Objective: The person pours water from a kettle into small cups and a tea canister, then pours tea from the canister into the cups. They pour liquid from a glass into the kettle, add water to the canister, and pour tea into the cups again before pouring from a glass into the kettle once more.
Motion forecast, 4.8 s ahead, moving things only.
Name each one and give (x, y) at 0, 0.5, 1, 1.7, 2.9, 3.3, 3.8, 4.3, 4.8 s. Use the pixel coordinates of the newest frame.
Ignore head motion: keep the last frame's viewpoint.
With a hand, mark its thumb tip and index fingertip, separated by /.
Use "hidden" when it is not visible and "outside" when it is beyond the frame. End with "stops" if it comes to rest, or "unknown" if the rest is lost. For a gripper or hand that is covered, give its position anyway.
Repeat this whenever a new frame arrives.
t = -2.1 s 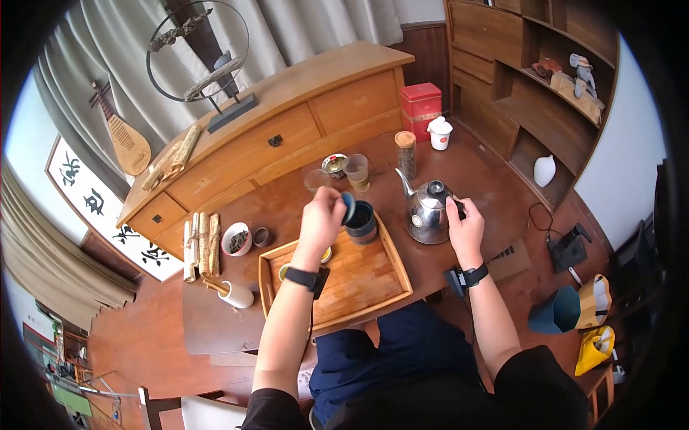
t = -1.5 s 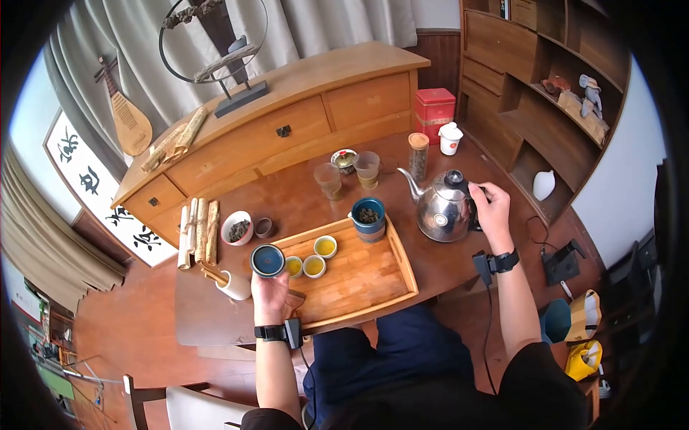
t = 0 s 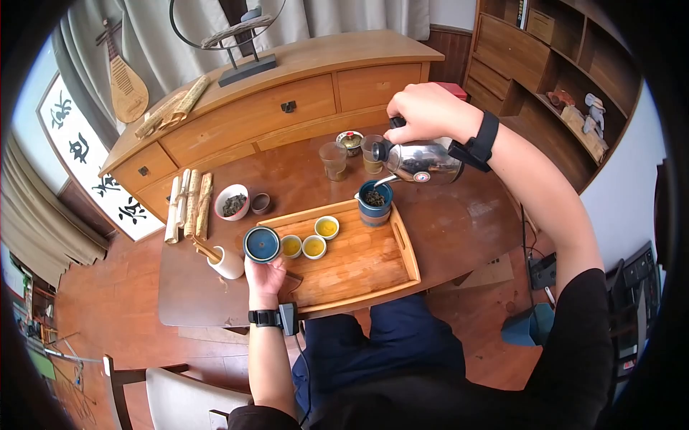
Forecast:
steel gooseneck kettle: (423, 160) (414, 154) (406, 152) (391, 154) (403, 162) (429, 170) (451, 208) stops
blue teapot lid with red knob: (263, 244) (263, 244) (264, 245) (263, 244) (265, 245) (265, 245) (264, 246) (265, 246) (353, 181)
left hand: (253, 241)/(262, 238) (253, 241)/(264, 236) (253, 240)/(263, 238) (253, 241)/(264, 236) (254, 241)/(264, 238) (254, 240)/(265, 238) (254, 242)/(265, 237) (256, 240)/(267, 237) (348, 168)/(352, 172)
right hand: (393, 135)/(408, 122) (380, 135)/(387, 119) (368, 139)/(375, 122) (353, 147)/(359, 128) (366, 148)/(374, 131) (410, 142)/(426, 132) (475, 184)/(473, 193) (472, 198)/(468, 199) (468, 200)/(468, 200)

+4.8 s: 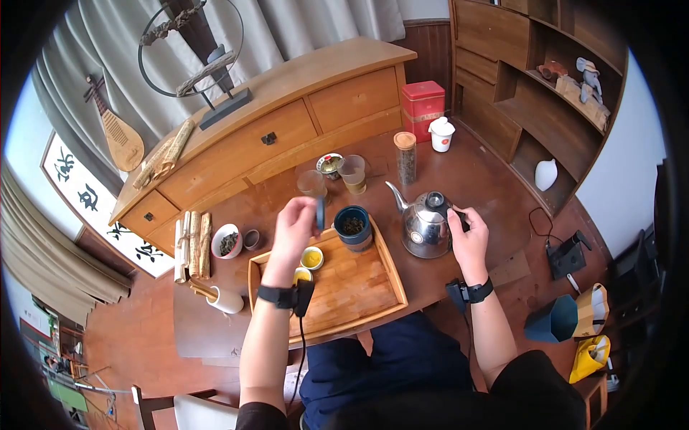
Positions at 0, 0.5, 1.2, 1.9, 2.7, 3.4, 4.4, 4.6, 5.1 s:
blue teapot lid with red knob: (320, 215) (359, 221) (356, 219) stops
small pale green teacup: (278, 280) (278, 280) (278, 280) (277, 281) (237, 257) hidden (238, 271) stops
small pale green teacup: (303, 276) (303, 276) (303, 276) (303, 276) (303, 276) (303, 276) (288, 256) (281, 228) (287, 223)
left hand: (311, 204)/(317, 206) (357, 212)/(350, 209) (353, 219)/(346, 208) (283, 295)/(273, 266) (239, 259)/(230, 254) (236, 268)/(236, 261) (296, 267)/(282, 243) (287, 237)/(273, 215) (293, 226)/(280, 212)
right hand: (450, 213)/(451, 212) (451, 212)/(453, 212) (451, 212)/(451, 212) (453, 213)/(458, 212) (349, 274)/(354, 275) (351, 273)/(360, 276) stops

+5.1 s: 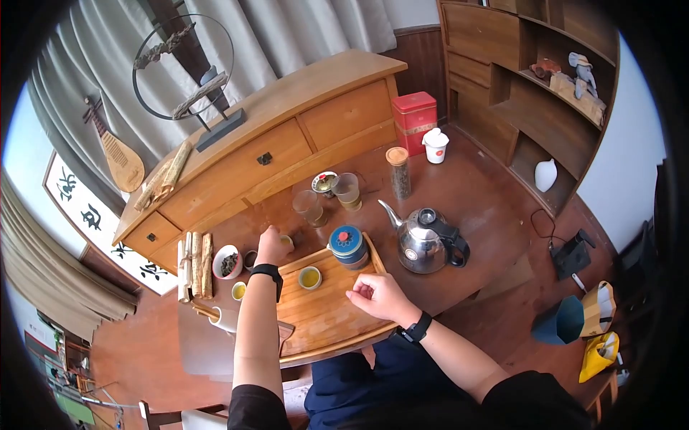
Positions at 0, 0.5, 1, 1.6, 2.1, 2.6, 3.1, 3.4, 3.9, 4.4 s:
small pale green teacup: (309, 278) (309, 278) (311, 276) (234, 273) (282, 229) (297, 285) (259, 384) outside (260, 379) (280, 247)
left hand: (291, 245)/(278, 232) (306, 254)/(294, 241) (317, 293)/(307, 264) (243, 284)/(230, 271) (287, 240)/(274, 225) (305, 300)/(301, 272) (273, 410)/(277, 356) outside (274, 412)/(286, 351) (291, 265)/(287, 233)

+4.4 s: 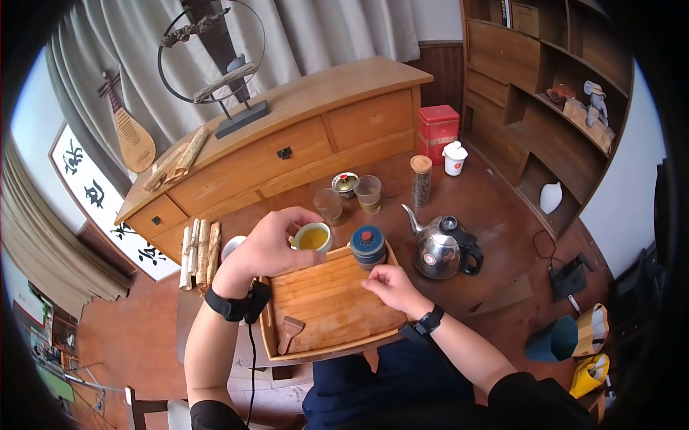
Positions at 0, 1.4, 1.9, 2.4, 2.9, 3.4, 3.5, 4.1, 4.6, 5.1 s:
small pale green teacup: (248, 283) (248, 283) (248, 283) (248, 283) (248, 283) (249, 276) (250, 274) (251, 265) (298, 204) (325, 198)
small pale green teacup: (313, 239) (315, 193) (326, 192) (325, 280) (329, 289) stops
left hand: (322, 259)/(319, 226) (322, 199)/(309, 184) (320, 194)/(326, 179) (330, 291)/(322, 270) (324, 293)/(310, 269) (256, 271)/(247, 271) (259, 270)/(249, 270) (259, 264)/(245, 255) (308, 213)/(288, 201) (325, 201)/(316, 182)

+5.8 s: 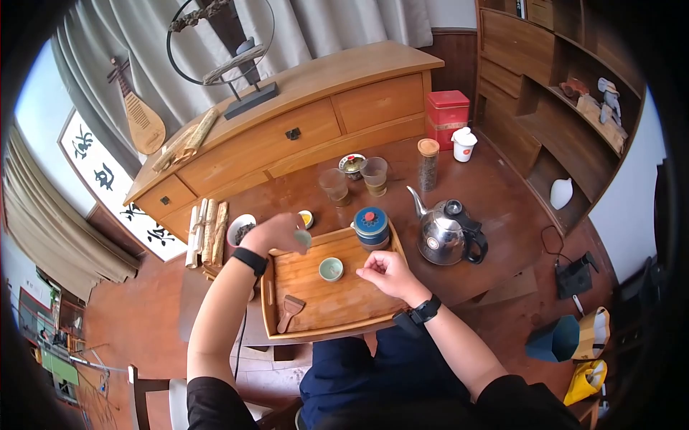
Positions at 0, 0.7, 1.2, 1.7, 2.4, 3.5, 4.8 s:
small pale green teacup: (301, 239) (309, 270) stops
small pale green teacup: (306, 219) (306, 219) (304, 220) (303, 220) (320, 169) (318, 227) (324, 250)
left hand: (303, 250)/(298, 229) (311, 285)/(307, 258) (307, 221)/(290, 201) (311, 229)/(301, 212) (321, 177)/(315, 156) (322, 238)/(316, 218) (327, 240)/(304, 241)

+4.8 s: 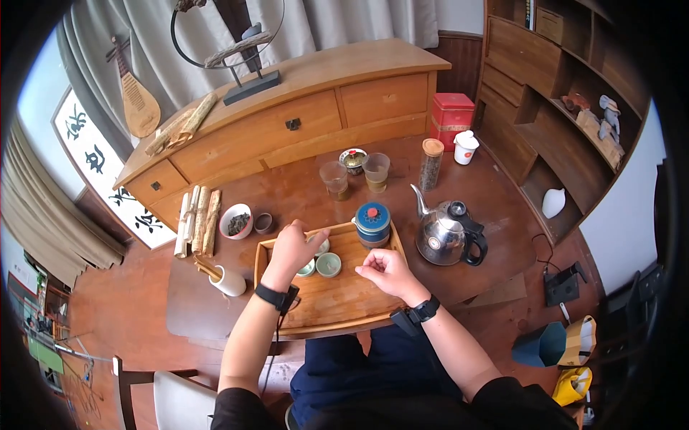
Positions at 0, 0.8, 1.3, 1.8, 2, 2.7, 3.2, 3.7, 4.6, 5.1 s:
blue teapot lid with red knob: (372, 216) (372, 216) (372, 216) (373, 216) (374, 216) (379, 201) (382, 201) (378, 205) (378, 209) (374, 214)
left hand: (327, 235)/(302, 235) (244, 235)/(263, 235) stops
right hand: (357, 269)/(366, 273) (358, 269)/(365, 271) (369, 219)/(377, 208) (367, 218)/(373, 213) (368, 218)/(374, 213) (377, 201)/(383, 197) (381, 202)/(383, 198) (377, 205)/(379, 200) (377, 211)/(379, 206) (373, 215)/(377, 211)

